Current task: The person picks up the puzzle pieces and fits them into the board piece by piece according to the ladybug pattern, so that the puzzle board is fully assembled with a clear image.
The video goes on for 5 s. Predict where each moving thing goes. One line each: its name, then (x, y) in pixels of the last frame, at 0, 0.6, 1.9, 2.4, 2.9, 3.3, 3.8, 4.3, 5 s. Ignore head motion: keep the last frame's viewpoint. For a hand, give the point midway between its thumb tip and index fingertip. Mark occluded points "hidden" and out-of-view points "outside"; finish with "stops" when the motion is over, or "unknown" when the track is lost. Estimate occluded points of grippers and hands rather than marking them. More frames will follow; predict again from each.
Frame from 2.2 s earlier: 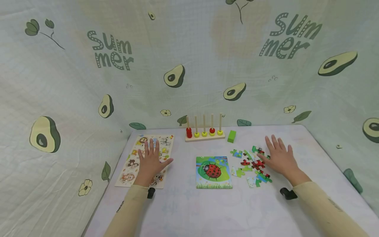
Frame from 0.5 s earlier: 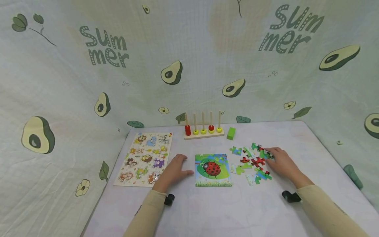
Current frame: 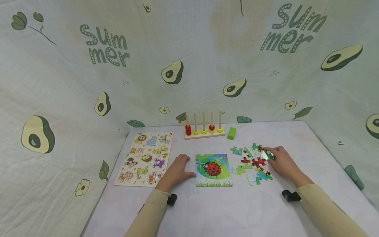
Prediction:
green jigsaw piece with ladybug head: (267, 155) (266, 154) (261, 153) (255, 156) (246, 159) (238, 162) (230, 161) (220, 161) (210, 159)
right hand: (271, 155) (271, 155) (265, 153) (260, 155) (250, 157) (244, 159) (234, 160) (225, 159) (214, 158)

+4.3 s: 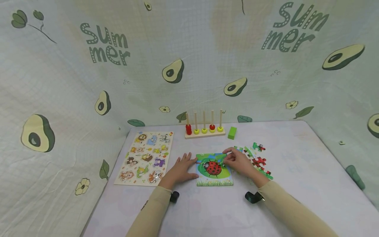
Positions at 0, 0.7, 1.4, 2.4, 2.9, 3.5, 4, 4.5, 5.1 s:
green jigsaw piece with ladybug head: (220, 160) (211, 158) (202, 159) stops
right hand: (226, 159) (215, 158) (207, 160) (204, 164) (203, 163) (203, 163) (203, 163) (205, 160) (210, 161)

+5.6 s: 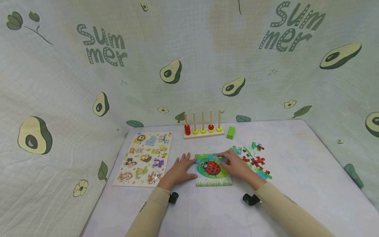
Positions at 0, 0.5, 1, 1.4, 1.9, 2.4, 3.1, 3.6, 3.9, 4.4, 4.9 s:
right hand: (221, 161) (233, 162) (244, 163) (252, 163) (261, 164) (265, 167) (264, 174) (265, 175) (265, 176) (263, 173) (262, 170)

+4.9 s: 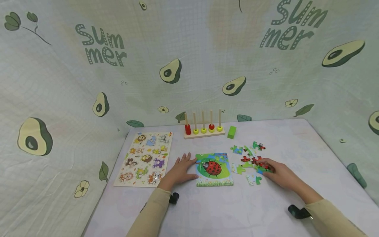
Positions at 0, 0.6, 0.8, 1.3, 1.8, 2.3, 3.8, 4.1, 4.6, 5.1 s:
blue, green and red jigsaw piece: (263, 168) (259, 165) (258, 164) (256, 161) (255, 161) (252, 161) (235, 160) (230, 160) (223, 158) (216, 158)
right hand: (263, 170) (261, 166) (261, 164) (258, 162) (255, 162) (252, 160) (239, 161) (234, 160) (226, 159) (219, 158)

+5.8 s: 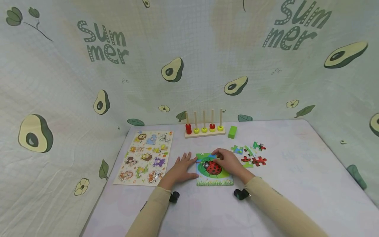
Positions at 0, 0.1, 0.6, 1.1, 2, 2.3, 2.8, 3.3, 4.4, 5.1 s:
right hand: (214, 160) (214, 159) (213, 160) (212, 163) (213, 163) (213, 163) (213, 163) (214, 161) (228, 159) (238, 152)

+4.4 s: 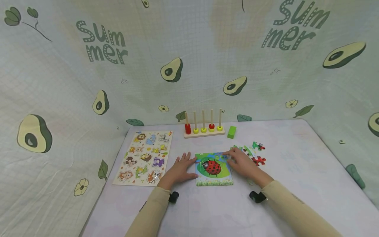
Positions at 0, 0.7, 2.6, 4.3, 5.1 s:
blue and light green jigsaw piece: (238, 148) (237, 150) (236, 151) (235, 155) (228, 156)
right hand: (227, 159) (238, 152) (238, 150) (237, 153) (230, 155)

